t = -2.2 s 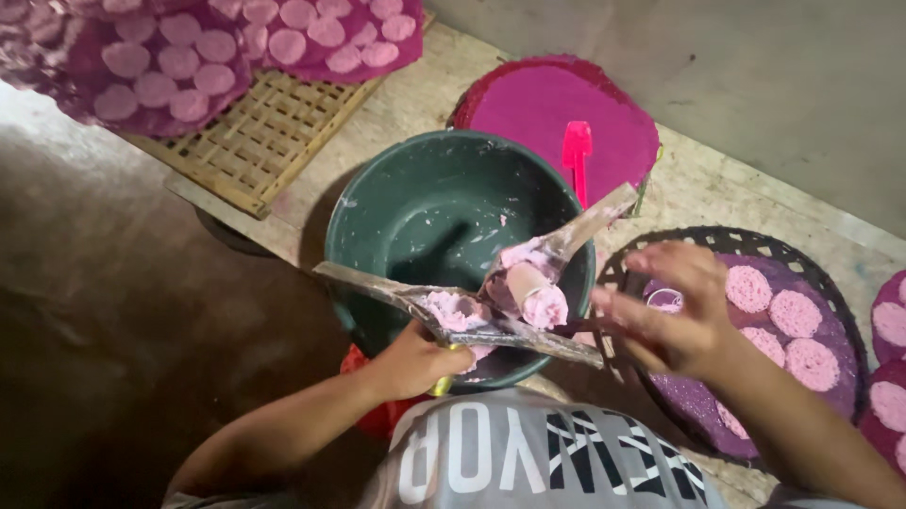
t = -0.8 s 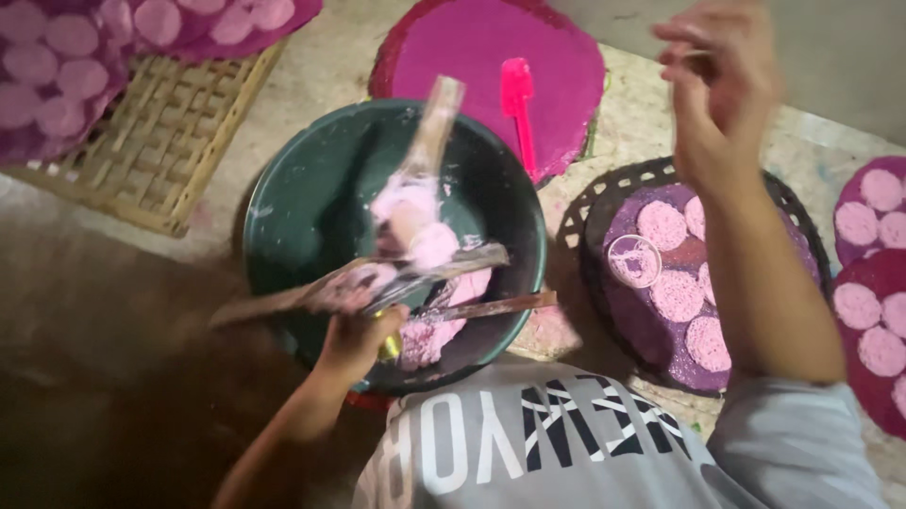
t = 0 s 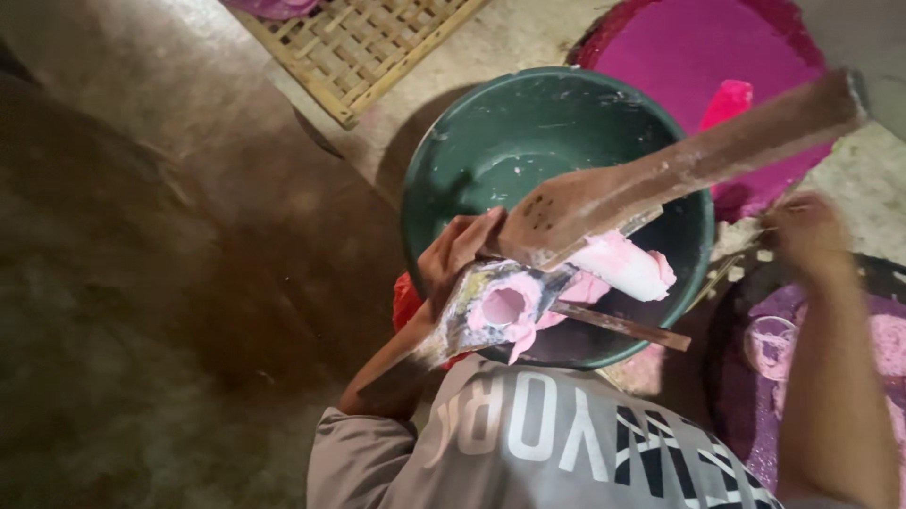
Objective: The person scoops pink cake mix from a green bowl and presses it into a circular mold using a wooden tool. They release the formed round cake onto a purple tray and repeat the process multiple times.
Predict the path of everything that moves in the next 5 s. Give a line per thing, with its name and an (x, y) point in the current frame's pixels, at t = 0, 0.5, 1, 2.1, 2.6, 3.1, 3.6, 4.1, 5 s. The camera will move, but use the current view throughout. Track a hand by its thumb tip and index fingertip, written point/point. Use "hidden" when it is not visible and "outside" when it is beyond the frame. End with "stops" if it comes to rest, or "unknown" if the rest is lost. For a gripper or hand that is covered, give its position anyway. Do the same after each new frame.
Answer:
wooden dough press with brass cylinder: (527, 269) (503, 277) (485, 285) (490, 285) (494, 285) (496, 279) (479, 235) (514, 224) (536, 242)
thin bamboo skewer: hidden hidden (480, 332) (486, 325) (502, 324) (510, 315) (581, 328) (679, 253) (715, 159)
left hand: (511, 250)/(494, 213) (481, 259)/(472, 223) (469, 268)/(452, 233) (471, 261)/(463, 231) (469, 257)/(470, 227) (477, 259)/(474, 225) (482, 259)/(482, 231) (512, 271)/(542, 246) (531, 293)/(542, 284)

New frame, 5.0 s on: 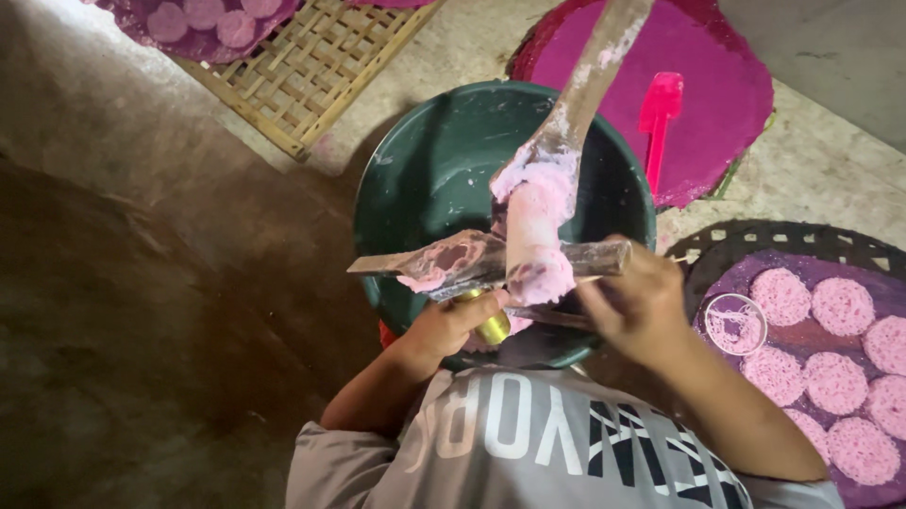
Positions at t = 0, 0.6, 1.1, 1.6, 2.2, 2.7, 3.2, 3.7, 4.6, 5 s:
wooden dough press with brass cylinder: (503, 247) (487, 290) (456, 299) (446, 281) (391, 263) (422, 295) (451, 288) (467, 267) (475, 253) (471, 246)
thin bamboo skewer: (668, 153) (686, 105) hidden hidden (686, 109) (680, 131) stops
flat wooden scooping stick: (552, 317) (552, 317) (552, 317) (552, 317) (552, 317) (529, 278) (516, 326) (547, 347) (508, 329) (504, 303)
left hand: (502, 298)/(513, 288) (441, 267)/(489, 257) (473, 324)/(428, 269) (458, 284)/(425, 240) (425, 279)/(397, 241) (447, 300)/(420, 257) (470, 310)/(447, 261) (462, 287)/(453, 229) (483, 279)/(476, 228) (479, 283)/(468, 215)
right hand: (581, 278)/(580, 265) (682, 110)/(680, 108) (679, 122)/(695, 119) (705, 124)/(709, 116) (648, 171)/(664, 149) (610, 301)/(598, 276) (580, 361)/(555, 324) (660, 353)/(626, 318) (560, 336)/(540, 306) (548, 320)/(550, 305)

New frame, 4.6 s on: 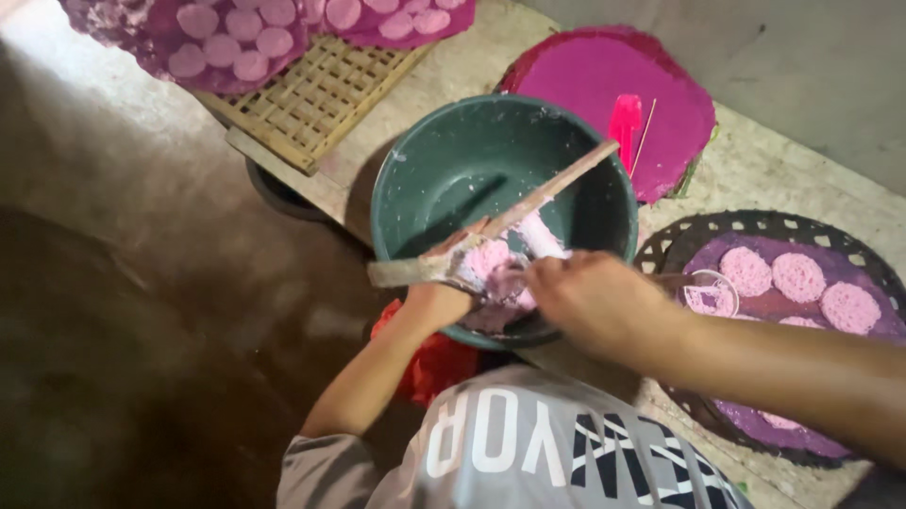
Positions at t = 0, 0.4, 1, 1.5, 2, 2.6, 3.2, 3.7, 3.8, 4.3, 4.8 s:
wooden dough press with brass cylinder: (484, 240) (482, 231) (429, 173) (433, 156) (453, 193) (454, 137) (466, 179) (742, 394) (768, 434) (887, 354) (810, 291)
flat wooden scooping stick: (531, 276) (522, 263) (491, 255) (491, 244) (564, 136) (511, 173) (539, 281) (537, 274) stops
left hand: (491, 265)/(485, 217) (489, 266)/(479, 203) (455, 187)/(419, 145) (450, 180)/(431, 146) (440, 248)/(455, 209) (484, 195)/(479, 178) (476, 232)/(483, 232) (687, 395)/(711, 368) (727, 430)/(747, 400) (846, 337)/outside (726, 185)/(744, 195)
right hand: (572, 294)/(553, 268) (560, 283)/(561, 269) (531, 280)/(515, 246) (537, 270)/(523, 241) (629, 175)/(615, 138) (531, 210)/(531, 182) (576, 269)/(563, 237) (850, 442)/(879, 371) (863, 486)/outside outside/(851, 408) (872, 333)/(837, 378)

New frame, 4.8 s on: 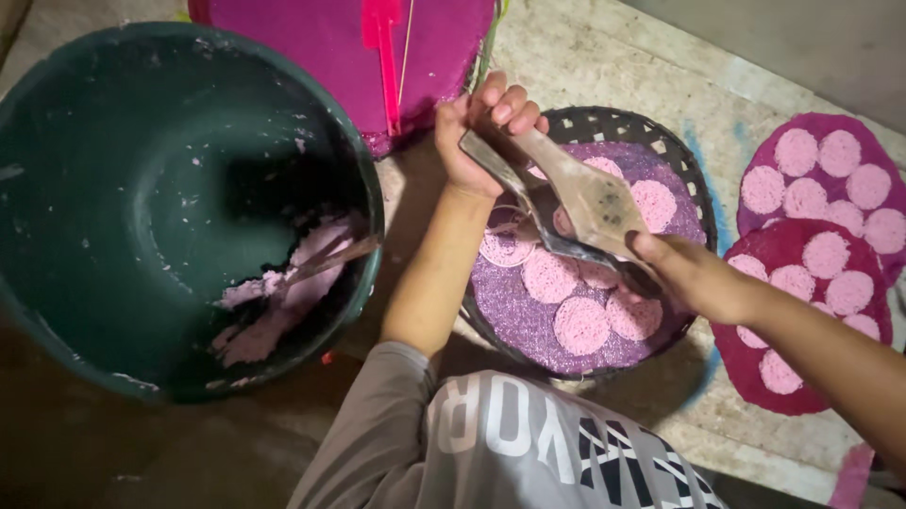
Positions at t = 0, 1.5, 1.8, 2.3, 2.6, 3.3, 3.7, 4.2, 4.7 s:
wooden dough press with brass cylinder: (580, 212) (550, 187) (556, 184) (679, 220) (743, 289) (758, 307) (719, 221) (361, 31) (342, 29)
white ring mold: (505, 236) (505, 236) (505, 236) (506, 230) (511, 236) (510, 237) (468, 273) (413, 310) (404, 301)
left hand: (462, 102)/(486, 111) (441, 74)/(483, 82) (474, 149)/(487, 152) (498, 202)/(514, 196) (488, 233)/(513, 209) (506, 269)/(497, 193) (471, 317)/(442, 232) (413, 338)/(401, 285) (464, 231)/(471, 205)
right hand: (645, 240)/(627, 280) (595, 222)/(591, 252) (607, 235)/(590, 251) (697, 301)/(638, 266) (732, 382)/(678, 313) (739, 409)/(685, 339) (705, 298)/(666, 258) (377, 106)/(415, 57) (687, 208)/(693, 196)

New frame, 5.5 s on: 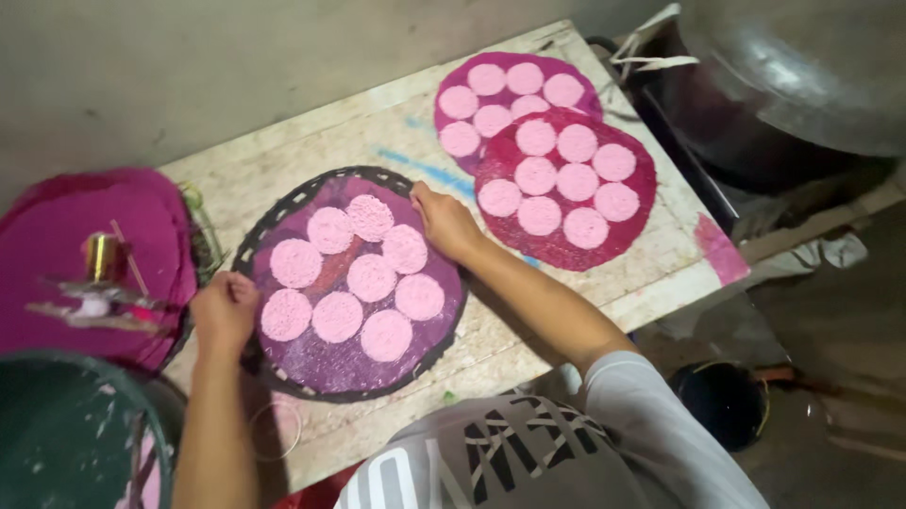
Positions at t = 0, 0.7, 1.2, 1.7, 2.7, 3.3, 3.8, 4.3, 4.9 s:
wooden dough press with brass cylinder: (99, 297) (99, 297) (99, 297) (99, 297) (265, 221) (386, 208) (336, 223) (363, 249) (349, 271)
thin bamboo skewer: (130, 257) (130, 257) (130, 257) (130, 257) (130, 257) (56, 244) outside hidden hidden
purple mesh mat with pink cakes: (357, 283) (608, 234) (604, 222) stops
bright pink spatula: (11, 339) (11, 339) (11, 339) (11, 339) (144, 304) (71, 229) outside outside outside
magenta mesh sheet with red edge: (88, 269) (88, 269) (88, 269) (88, 269) (88, 269) (88, 269) (88, 269) (90, 293) (111, 293)
left hand: (246, 281)/(244, 279) (529, 182)/(527, 179) (302, 269)/(282, 254) (258, 506)/(251, 468) (143, 294)/(111, 295) (76, 286)/(59, 275) outside outside outside
right hand: (416, 201)/(420, 195) (720, 192)/(727, 188) (523, 258)/(517, 248) (446, 258)/(453, 230) (272, 304)/(271, 249) (389, 292)/(396, 255) (349, 297)/(348, 263) (369, 324)/(364, 286) (350, 350)/(354, 304)

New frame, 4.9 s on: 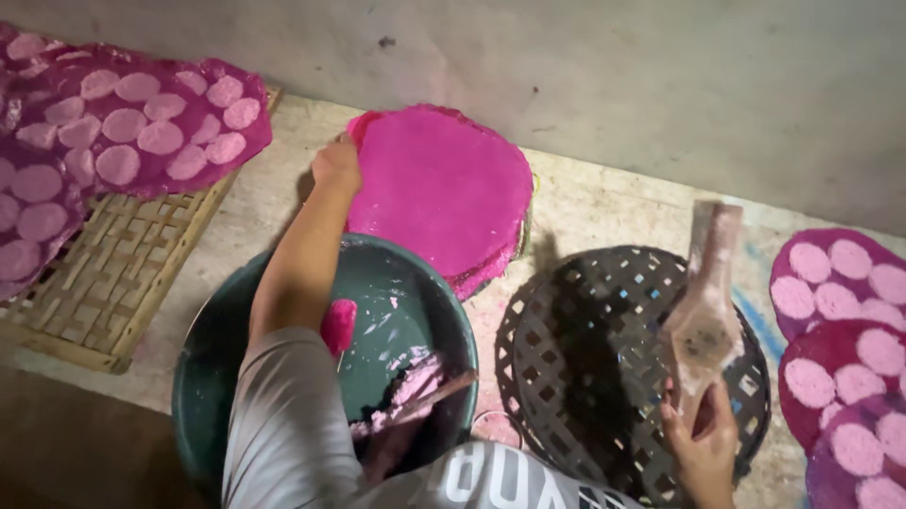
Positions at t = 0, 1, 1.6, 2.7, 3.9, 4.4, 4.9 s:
wooden dough press with brass cylinder: (701, 336) outside (803, 369) (881, 372) (624, 324) (611, 333) (620, 325)
white ring mold: (495, 431) (495, 431) hidden (616, 378) (617, 365) stops
magenta mesh sheet with red edge: (436, 191) hidden (622, 341) (662, 328) stops
right hand: (666, 404)/(690, 368) outside (799, 448)/(812, 416) (893, 462)/(839, 416) (685, 347)/(702, 369) (678, 353)/(688, 382) (683, 349)/(689, 362)

